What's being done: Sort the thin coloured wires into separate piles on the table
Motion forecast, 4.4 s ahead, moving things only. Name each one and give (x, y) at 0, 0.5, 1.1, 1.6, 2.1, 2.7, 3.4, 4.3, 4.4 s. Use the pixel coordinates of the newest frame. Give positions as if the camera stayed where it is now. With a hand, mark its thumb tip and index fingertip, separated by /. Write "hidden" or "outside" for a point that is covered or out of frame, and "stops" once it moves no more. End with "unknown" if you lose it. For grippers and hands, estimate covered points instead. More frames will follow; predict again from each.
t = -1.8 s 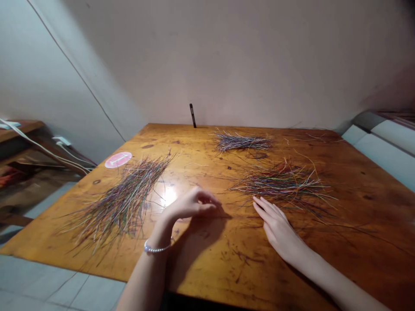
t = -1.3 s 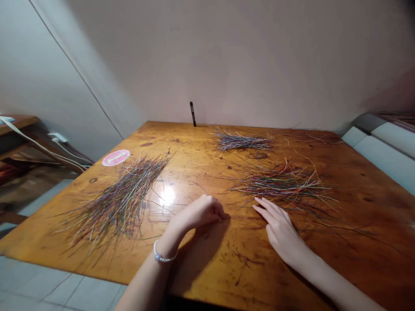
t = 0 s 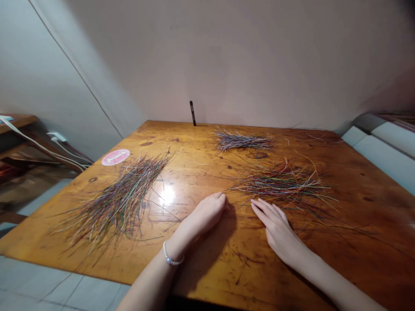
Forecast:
thin dark grey wire: hidden (238, 194) (250, 198) (253, 203) (252, 195) (221, 197) (217, 232) (243, 258) (244, 262)
left hand: (224, 204)/(225, 212) (229, 198)/(226, 203) (241, 201)/(245, 202) (248, 212)/(253, 220) (235, 192)/(237, 194) (195, 170)/(193, 179) (222, 185)/(220, 195) (256, 223)/(253, 235) (258, 225)/(253, 237)
right hand: (273, 226)/(249, 206) (271, 227)/(248, 204) (267, 224)/(248, 205) (262, 228)/(245, 211) (261, 226)/(246, 208) (261, 227)/(245, 215) (261, 228)/(244, 218) (259, 227)/(257, 231) (260, 230)/(256, 232)

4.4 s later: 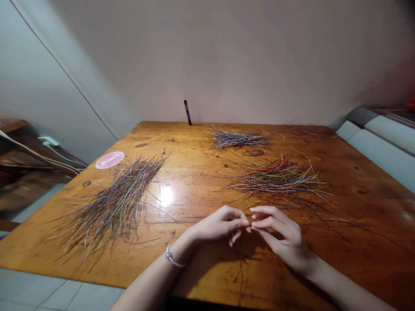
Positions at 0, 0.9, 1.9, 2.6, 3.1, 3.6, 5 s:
thin dark grey wire: (241, 261) (241, 262) (228, 247) (222, 252) (213, 262) (225, 246) (220, 254)
left hand: (254, 223)/(250, 235) (253, 228)/(252, 228) (251, 221)/(246, 223) (251, 220)/(246, 224) (251, 220)/(247, 223) (247, 218)/(252, 223) (252, 228)/(256, 235)
right hand: (257, 228)/(253, 230) (257, 225)/(253, 226) (256, 224)/(255, 224) (256, 221)/(254, 222) (257, 214)/(256, 219) (256, 211)/(258, 221) (254, 220)/(256, 230)

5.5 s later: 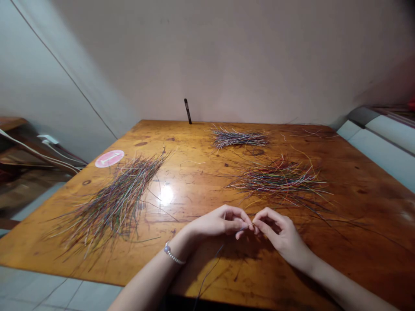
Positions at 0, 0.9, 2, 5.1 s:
left hand: (252, 227)/(254, 233) (253, 226)/(250, 233) (250, 226)/(247, 230) (131, 191)/(136, 181)
right hand: (254, 222)/(255, 230) (256, 227)/(253, 229) (253, 222)/(252, 226) (262, 213)/(259, 212)

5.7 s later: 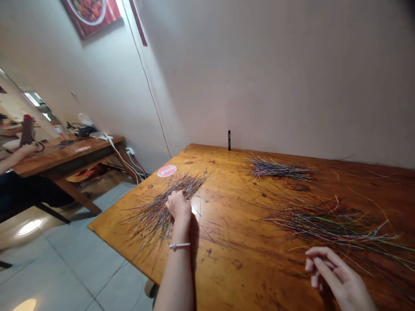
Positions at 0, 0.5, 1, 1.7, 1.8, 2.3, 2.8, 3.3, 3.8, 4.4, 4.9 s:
short pale orange wire: hidden hidden hidden hidden hidden (235, 179) (236, 178) (243, 167) (249, 168) (221, 174) (221, 174)
left hand: (182, 200)/(187, 193) (186, 201)/(189, 196) (219, 196)/(219, 190) (226, 183)/(223, 179) (227, 183)/(224, 179) (234, 191)/(235, 193) (237, 182)/(234, 178) (242, 179)/(238, 177) (249, 192)/(237, 187) (209, 191)/(207, 185) (251, 216)/(253, 220)
right hand: (312, 258)/(305, 259) (311, 258)/(306, 260) (310, 258)/(305, 260) (316, 257)/(306, 259) (317, 256)/(307, 260) (312, 262)/(304, 265) (309, 267)/(300, 268) (311, 269)/(303, 271) (310, 273)/(301, 272) (305, 265)/(288, 256) (316, 271)/(293, 246)

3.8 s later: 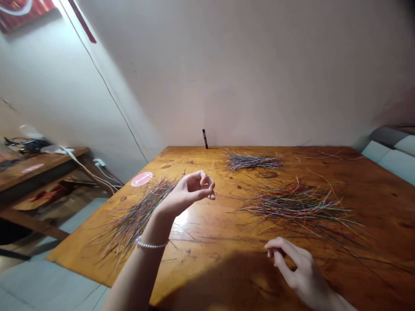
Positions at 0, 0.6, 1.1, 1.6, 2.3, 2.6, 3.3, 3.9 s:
short pale orange wire: (211, 169) (191, 178) (191, 178) (191, 178) (191, 178) (191, 178) hidden hidden
long yellow wire: hidden hidden hidden hidden hidden (259, 214) (247, 210) (226, 208)
left hand: (212, 192)/(202, 189) (184, 195)/(183, 190) (228, 212)/(230, 215) (229, 213)/(230, 217) (230, 211)/(235, 212) (250, 229)/(253, 216) (229, 207)/(230, 207) (207, 191)/(205, 188)
right hand: (274, 252)/(267, 254) (273, 246)/(260, 242) (282, 249)/(264, 232) (286, 249)/(265, 233) (290, 254)/(260, 225) (285, 256)/(257, 226) (290, 254)/(265, 220) (288, 258)/(264, 221)

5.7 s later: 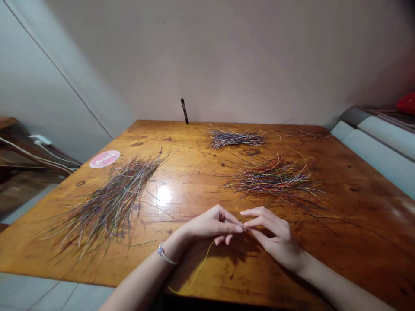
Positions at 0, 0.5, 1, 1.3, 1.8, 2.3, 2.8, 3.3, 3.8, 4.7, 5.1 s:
long yellow wire: (205, 258) (205, 259) (198, 249) (197, 249) (197, 249) (198, 250) (195, 257) (187, 275) (173, 280) stops
left hand: (245, 232)/(246, 242) (246, 234)/(241, 246) (243, 226)/(240, 232) (243, 222)/(244, 223) (242, 218)/(243, 225) (242, 220)/(244, 228) (241, 215)/(244, 217) (242, 219)/(241, 221) (241, 219)/(239, 222) (242, 220)/(241, 224) (241, 216)/(242, 219)
right hand: (250, 228)/(246, 231) (247, 231)/(242, 234) (249, 222)/(249, 226) (246, 220)/(251, 223) (247, 215)/(249, 219) (252, 218)/(251, 220) (251, 213)/(254, 216) (251, 220)/(252, 220) (248, 226)/(249, 221) (248, 224)/(245, 224) (249, 218)/(248, 220)

